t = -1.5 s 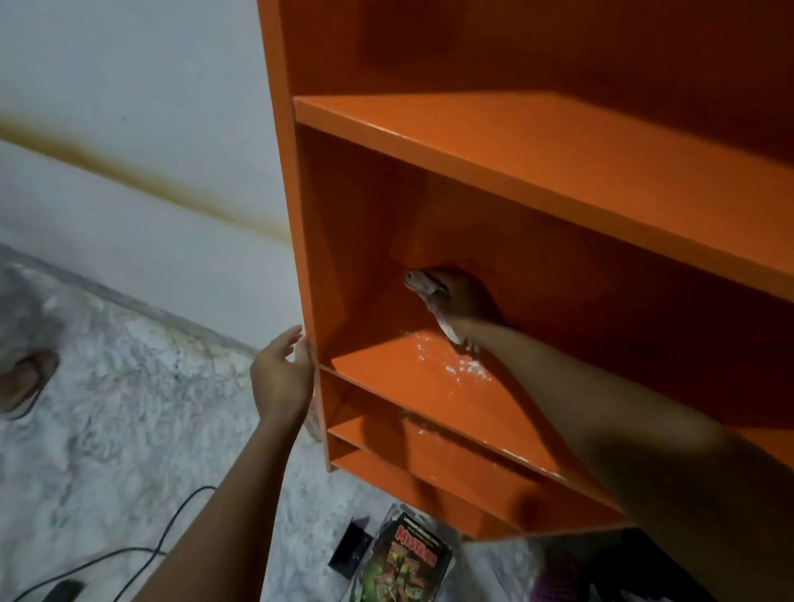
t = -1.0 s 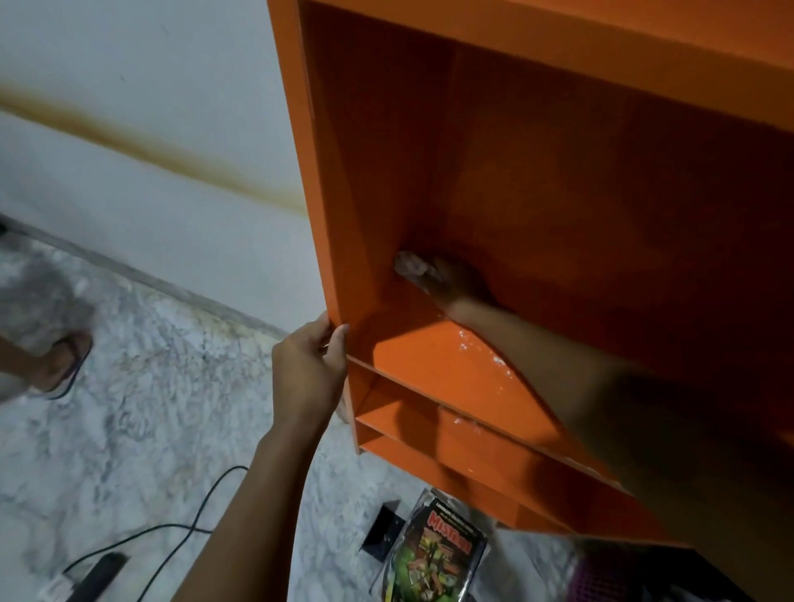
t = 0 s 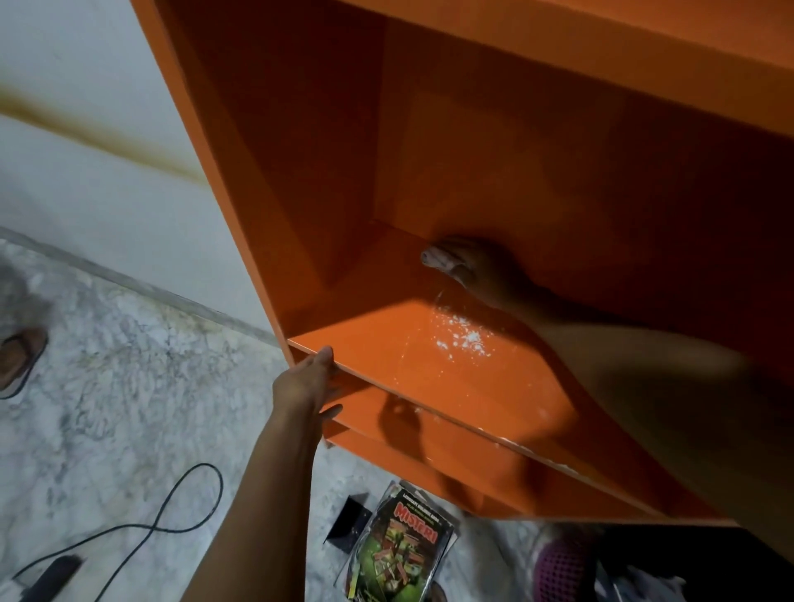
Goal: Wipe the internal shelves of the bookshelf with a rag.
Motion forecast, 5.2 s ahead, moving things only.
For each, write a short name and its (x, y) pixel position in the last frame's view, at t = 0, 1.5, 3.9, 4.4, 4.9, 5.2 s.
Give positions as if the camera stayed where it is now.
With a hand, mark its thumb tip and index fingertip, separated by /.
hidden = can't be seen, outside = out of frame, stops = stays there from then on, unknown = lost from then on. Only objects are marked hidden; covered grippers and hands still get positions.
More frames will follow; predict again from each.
white checked rag: (442, 259) (460, 453) (604, 436) (621, 371) (703, 591) (573, 494)
left hand: (327, 347)/(330, 359) (365, 364)/(363, 374) (418, 388)/(412, 394) (418, 389)/(413, 398) (392, 386)/(372, 395) (300, 337)/(274, 309)
right hand: (447, 261)/(434, 248) (503, 451)/(447, 439) (618, 456)/(587, 425) (633, 408)/(627, 384) (703, 596)/(675, 582) (647, 511)/(643, 500)

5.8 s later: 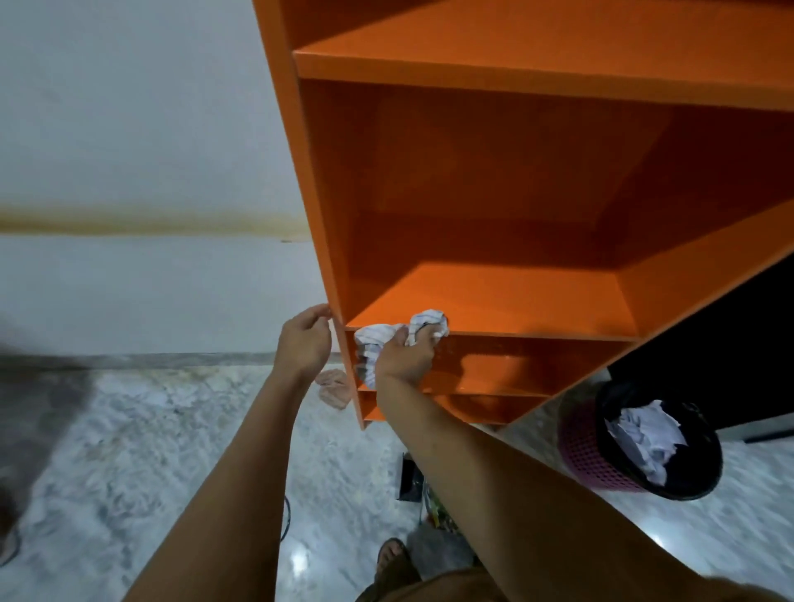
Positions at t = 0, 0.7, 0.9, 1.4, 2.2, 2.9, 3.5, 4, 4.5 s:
white checked rag: (390, 340) (344, 306) (332, 370) (347, 377) (397, 322) (367, 371) (433, 330) (413, 332) (417, 420)
left hand: (317, 308)/(334, 301) (299, 315)/(325, 301) (300, 300)/(323, 293) (306, 309)/(318, 301) (354, 367)/(352, 358) (357, 372)/(348, 359) (371, 385)/(369, 385) (372, 383)/(376, 388) (373, 383)/(377, 387)
right hand: (404, 327)/(429, 322) (354, 309)/(344, 275) (355, 382)/(335, 373) (369, 391)/(342, 382) (409, 322)/(394, 310) (370, 376)/(367, 375) (435, 330)/(426, 329) (412, 337)/(405, 325) (424, 413)/(404, 414)

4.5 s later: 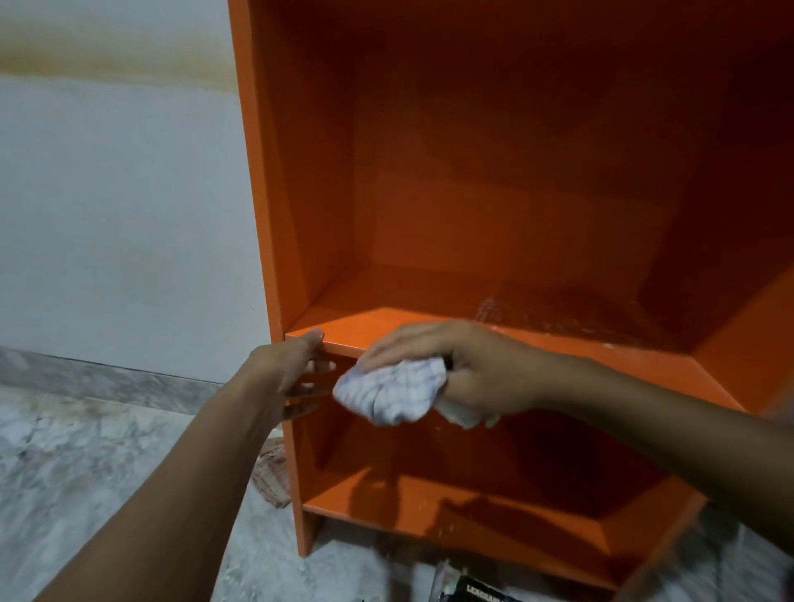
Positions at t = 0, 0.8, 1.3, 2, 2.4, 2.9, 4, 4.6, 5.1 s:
white checked rag: (397, 390) (465, 300) (463, 325) (482, 285) (382, 389) (479, 271) (402, 319) (437, 269) (352, 413)
left hand: (323, 328)/(331, 354) (324, 330)/(331, 354) (324, 331)/(330, 354) (322, 333)/(328, 356) (323, 332)/(333, 357) (323, 333)/(329, 359) (286, 295)/(271, 306) (288, 297)/(274, 308) (288, 299)/(266, 305)
right hand: (419, 376)/(368, 364) (463, 301)/(456, 294) (467, 316)/(451, 317) (482, 293)/(477, 281) (426, 384)/(387, 358) (485, 278)/(480, 264) (419, 332)/(400, 317) (435, 274)/(437, 259) (382, 427)/(344, 400)

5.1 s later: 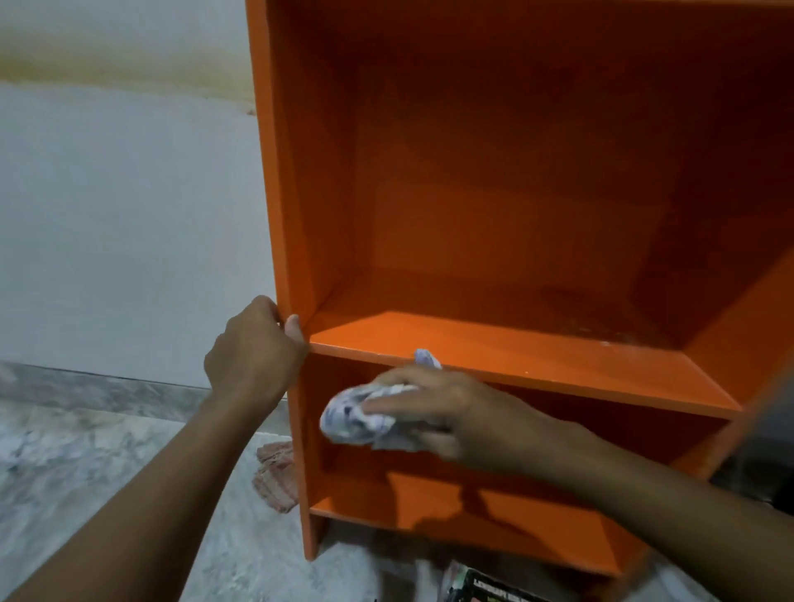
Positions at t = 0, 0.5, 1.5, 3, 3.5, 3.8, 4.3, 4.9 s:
white checked rag: (372, 416) (528, 284) (467, 289) (483, 385) (545, 283) (511, 329) (593, 261) (589, 301)
left hand: (300, 305)/(278, 312) (372, 340)/(376, 368) (375, 342)/(378, 368) (379, 341)/(383, 370) (430, 351)/(434, 377) stops
right hand: (401, 429)/(364, 404) (532, 292)/(526, 276) (478, 300)/(462, 300) (517, 367)/(479, 363) (549, 288)/(542, 280) (530, 334)/(506, 325) (611, 255)/(581, 246) (586, 304)/(586, 311)

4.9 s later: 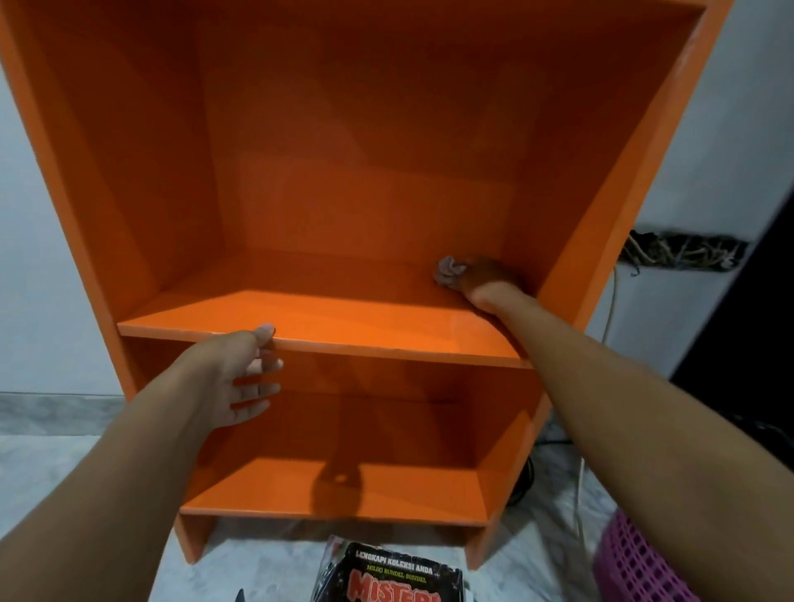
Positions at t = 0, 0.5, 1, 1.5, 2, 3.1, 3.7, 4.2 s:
white checked rag: (450, 273) (460, 327) (407, 311) (466, 263) (337, 252) (73, 329) (351, 350) (490, 380)
left hand: (276, 327)/(282, 351) (277, 327)/(283, 353) (276, 325)/(279, 354) (169, 296)/(83, 305) (91, 270)/(90, 279) (26, 274)/(80, 278) (216, 329)/(230, 347) (263, 335)/(266, 357)
right hand: (446, 275)/(451, 284) (495, 325)/(460, 307) (445, 314)/(404, 295) (462, 264)/(463, 258) (339, 258)/(340, 248) (115, 338)/(91, 315) (374, 348)/(368, 337) (509, 410)/(506, 373)

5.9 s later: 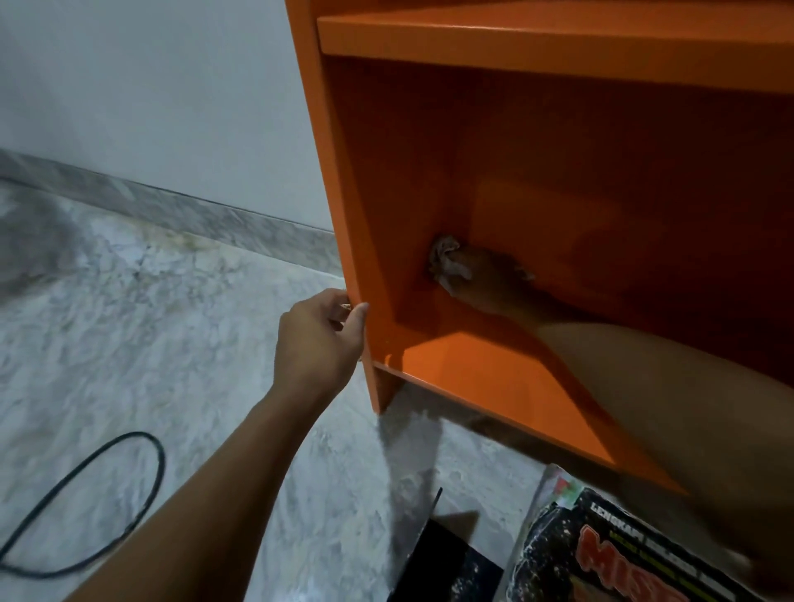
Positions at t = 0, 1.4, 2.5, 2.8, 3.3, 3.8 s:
white checked rag: (447, 262) (493, 281) (570, 313) (543, 492) (684, 317) (624, 569)
left hand: (366, 293)/(358, 286) (414, 375)/(416, 387) (440, 381)/(435, 390) (451, 394)/(441, 390) (506, 420)/(511, 417) (550, 428)/(566, 458)
right hand: (449, 274)/(448, 261) (508, 289)/(495, 274) (586, 330)/(566, 309) (585, 494)/(530, 464) (688, 320)/(683, 332) (660, 577)/(604, 539)

